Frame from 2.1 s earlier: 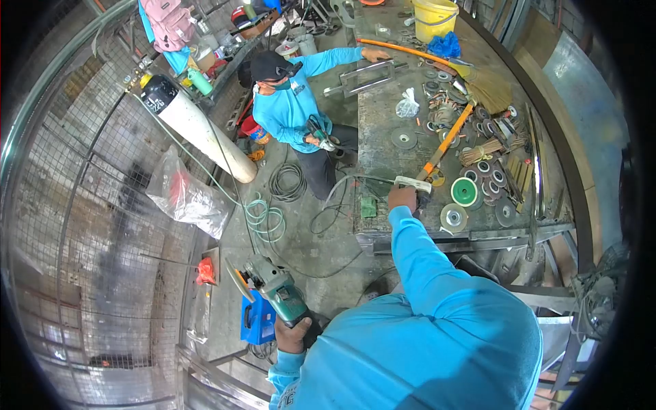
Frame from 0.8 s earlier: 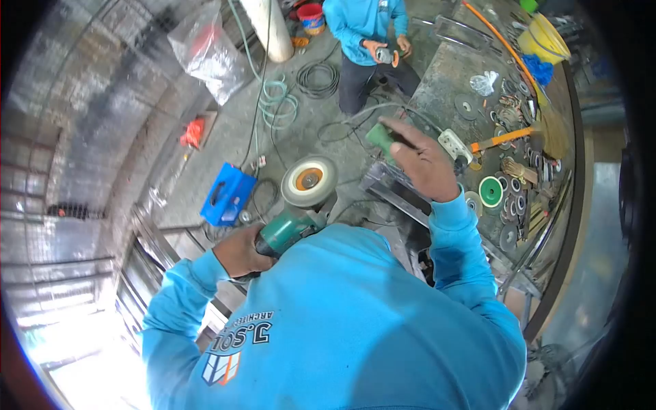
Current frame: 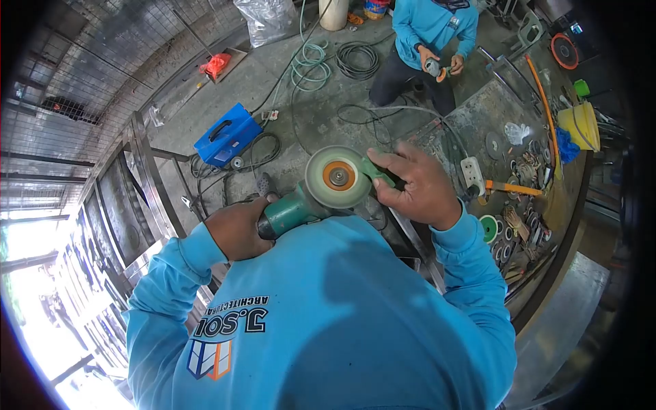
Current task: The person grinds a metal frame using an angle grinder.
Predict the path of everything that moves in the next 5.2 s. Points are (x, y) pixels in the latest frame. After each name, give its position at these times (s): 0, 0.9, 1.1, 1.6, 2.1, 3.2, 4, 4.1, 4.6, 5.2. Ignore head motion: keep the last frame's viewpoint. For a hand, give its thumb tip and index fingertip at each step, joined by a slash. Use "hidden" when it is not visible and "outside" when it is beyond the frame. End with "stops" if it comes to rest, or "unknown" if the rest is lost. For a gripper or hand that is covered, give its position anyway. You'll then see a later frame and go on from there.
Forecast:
green angle grinder with buffing wheel: (305, 203) (301, 203) (293, 196) (285, 185) (291, 184) (125, 71) (146, 175) (125, 189) (150, 206) (141, 183)
green polishing compound block: (376, 172) (377, 187) (420, 155) (430, 163) (434, 168) stops
left hand: (277, 247)/(274, 206) (273, 245)/(266, 207) (276, 241)/(265, 203) (277, 232)/(265, 205) (285, 229)/(267, 202) (153, 150)/(138, 106) (184, 215)/(186, 187) (161, 226)/(160, 198) (181, 251)/(174, 220) (175, 225)/(174, 189)
right hand: (381, 186)/(374, 154) (382, 199)/(375, 167) (418, 161)/(425, 143) (429, 169)/(444, 163) (439, 187)/(442, 192) (354, 178)/(361, 172) (317, 202)/(312, 190) (337, 194)/(335, 185) (318, 185)/(319, 177) (315, 195)/(319, 189)

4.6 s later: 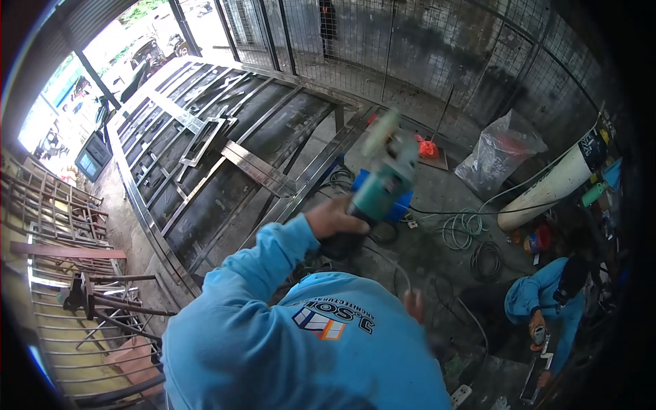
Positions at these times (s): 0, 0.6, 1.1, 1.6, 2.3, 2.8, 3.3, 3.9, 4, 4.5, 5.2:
green angle grinder with buffing wheel: (382, 187) (404, 177) (219, 64) (338, 116) (441, 238) (432, 246) (431, 258) (436, 262) (434, 264) (465, 294) (449, 178)
left hand: (365, 228)/(371, 207) (392, 220)/(402, 203) (251, 103)/(265, 103) (361, 131)/(359, 143) (417, 264)/(409, 263) (412, 273)/(404, 267) (413, 287)/(410, 273) (410, 286)/(413, 273) (407, 284)/(409, 268) (428, 312)/(446, 286) (428, 219)/(429, 197)
right hand: (406, 293)/(410, 290) (400, 296)/(403, 295) (412, 335)/(414, 335) (433, 362)/(434, 361) (464, 394)/(467, 397) (466, 395)/(468, 393) (468, 393)/(470, 391) (461, 393)/(468, 391) (460, 391)/(468, 389) (463, 321)/(459, 301) (457, 174)/(453, 171)

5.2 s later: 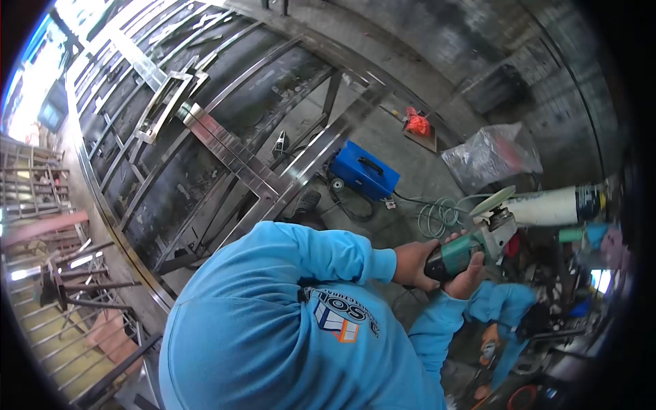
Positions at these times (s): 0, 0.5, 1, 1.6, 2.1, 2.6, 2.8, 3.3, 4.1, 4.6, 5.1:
green angle grinder with buffing wheel: (469, 246) (377, 103) (304, 101) (294, 116) (269, 139) (268, 141) (269, 142) (274, 137) (269, 140) (277, 136) (289, 120)
left hand: (434, 287)/(438, 252) (393, 135)/(384, 135) (298, 90)/(339, 97) (275, 103)/(318, 90) (250, 126)/(293, 114) (249, 126)/(296, 121) (250, 129)/(295, 123) (258, 125)/(299, 113) (254, 124)/(297, 118) (261, 122)/(302, 114) (270, 110)/(304, 100)
right hand: (482, 257)/(473, 232) (367, 95)/(379, 83) (299, 111)/(301, 95) (296, 122)/(298, 112) (268, 145)/(276, 136) (266, 147)/(276, 137) (267, 148)/(276, 139) (273, 144)/(282, 131) (267, 147)/(278, 135) (276, 141)/(285, 129) (299, 118)/(296, 108)

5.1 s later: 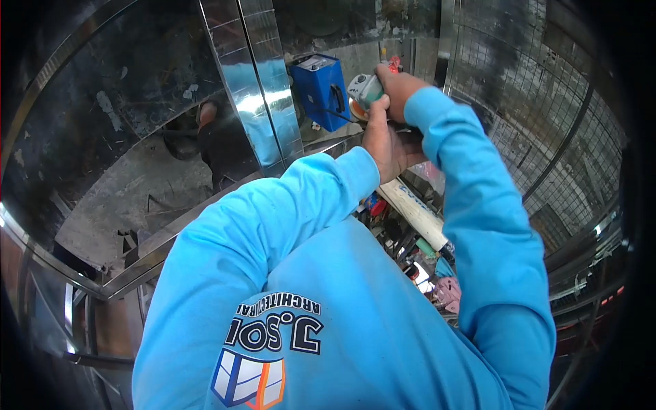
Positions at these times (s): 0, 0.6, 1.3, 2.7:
green angle grinder with buffing wheel: (372, 97) (432, 119) (347, 226) (360, 145)
left hand: (384, 92)/(418, 112) (417, 194)/(389, 129) (351, 282)/(305, 249) (399, 170)/(339, 138)
right hand: (382, 104)/(382, 72) (454, 159)/(436, 83) (390, 263)/(330, 268) (393, 141)/(336, 199)

